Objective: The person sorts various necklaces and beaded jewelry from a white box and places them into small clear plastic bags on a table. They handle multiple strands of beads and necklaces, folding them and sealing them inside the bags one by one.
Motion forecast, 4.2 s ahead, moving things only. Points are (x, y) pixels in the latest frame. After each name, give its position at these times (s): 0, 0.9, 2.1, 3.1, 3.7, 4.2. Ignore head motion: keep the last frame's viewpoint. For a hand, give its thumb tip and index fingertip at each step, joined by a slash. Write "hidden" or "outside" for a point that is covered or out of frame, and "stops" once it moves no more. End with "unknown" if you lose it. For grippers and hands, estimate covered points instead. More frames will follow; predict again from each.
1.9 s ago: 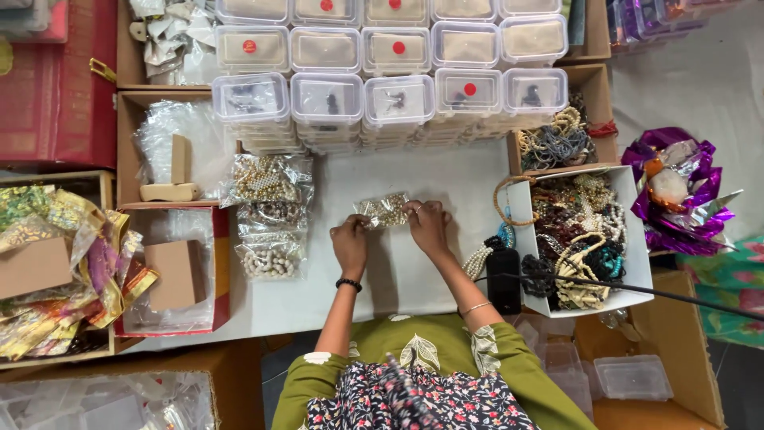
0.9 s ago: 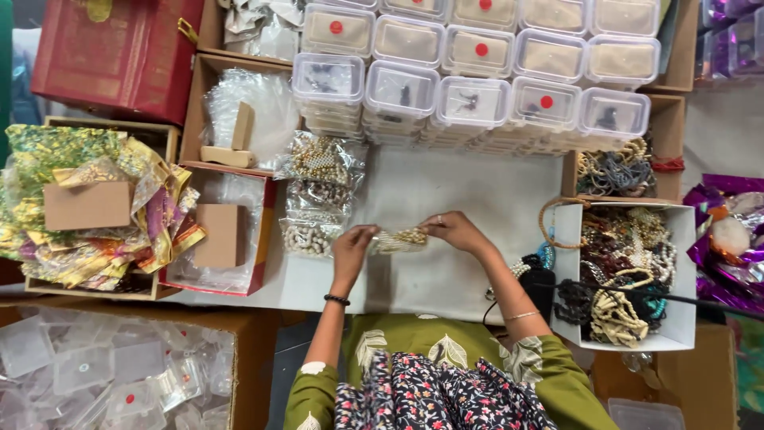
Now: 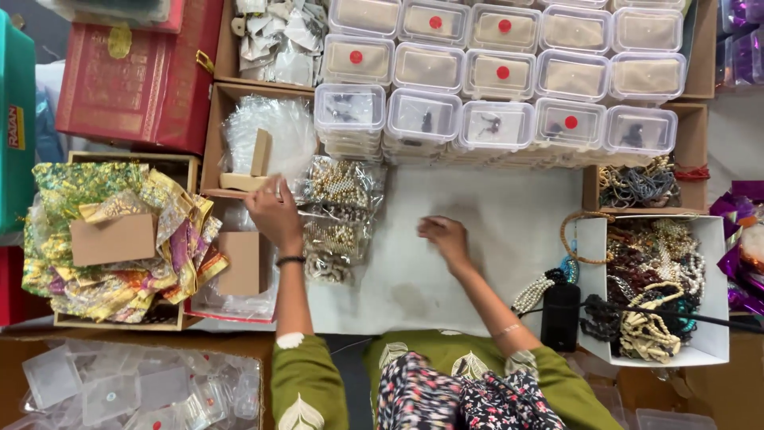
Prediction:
small clear plastic bag: hidden (290, 162) (452, 208) (441, 201) stops
left hand: (283, 181)/(277, 176) (303, 172)/(292, 160) (452, 254)/(456, 235) (447, 255)/(450, 236) stops
right hand: (425, 222)/(421, 220) (514, 241)/(507, 236) (735, 257)/(725, 263) (727, 246)/(745, 245) (712, 240)/(713, 249) (699, 201)/(685, 204)

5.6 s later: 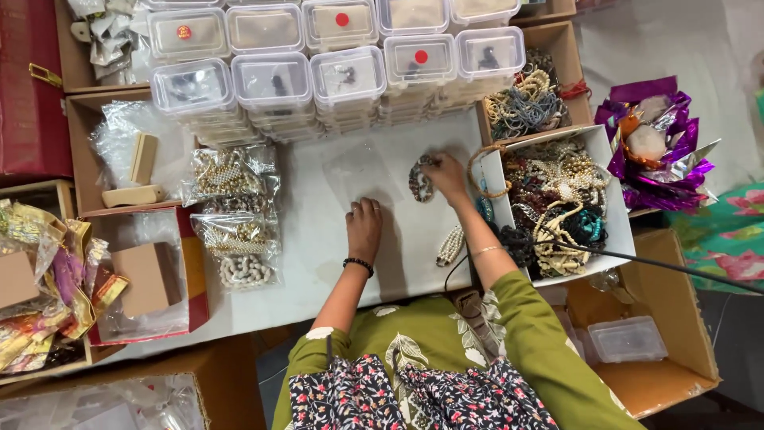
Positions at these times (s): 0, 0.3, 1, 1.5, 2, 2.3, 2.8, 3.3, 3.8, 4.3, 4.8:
dark mottled bead necklace: (420, 179) (432, 172) (444, 137) (434, 167) (435, 162) (432, 166) (410, 182) (400, 191) (387, 178) (420, 198) (450, 207)
left hand: (370, 216)/(368, 200) (369, 216)/(368, 199) (370, 217)/(369, 198) (370, 216)/(369, 198) (368, 217)/(367, 199) (371, 217)/(367, 197) (407, 198)/(394, 170) (385, 200)/(387, 202) (376, 183)/(381, 170) (422, 207)/(419, 202) (433, 219)/(435, 204)
right hand: (424, 167)/(430, 156) (430, 170)/(430, 154) (443, 150)/(435, 130) (447, 198)/(439, 177) (437, 173)/(440, 161) (434, 168)/(443, 155) (410, 192)/(407, 169) (437, 170)/(430, 162) (406, 192)/(404, 178) (436, 185)/(420, 174) (459, 186)/(439, 171)

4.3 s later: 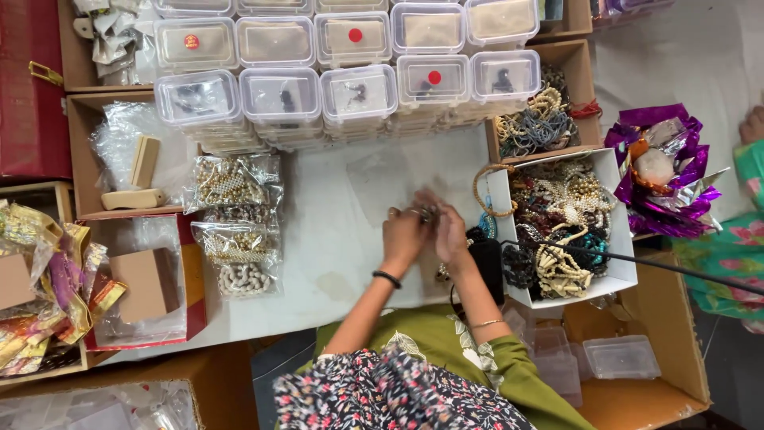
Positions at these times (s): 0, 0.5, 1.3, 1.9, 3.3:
dark mottled bead necklace: (424, 214) (454, 224) (450, 227) (421, 222) (388, 193)
left hand: (426, 224)/(423, 217) (438, 238)/(440, 222) (385, 215)/(386, 213) (386, 205)/(383, 204) (383, 202)/(378, 196)
right hand: (441, 202)/(425, 189) (464, 203)/(444, 186) (464, 212)/(450, 198) (431, 204)/(407, 199) (410, 190)/(400, 196)

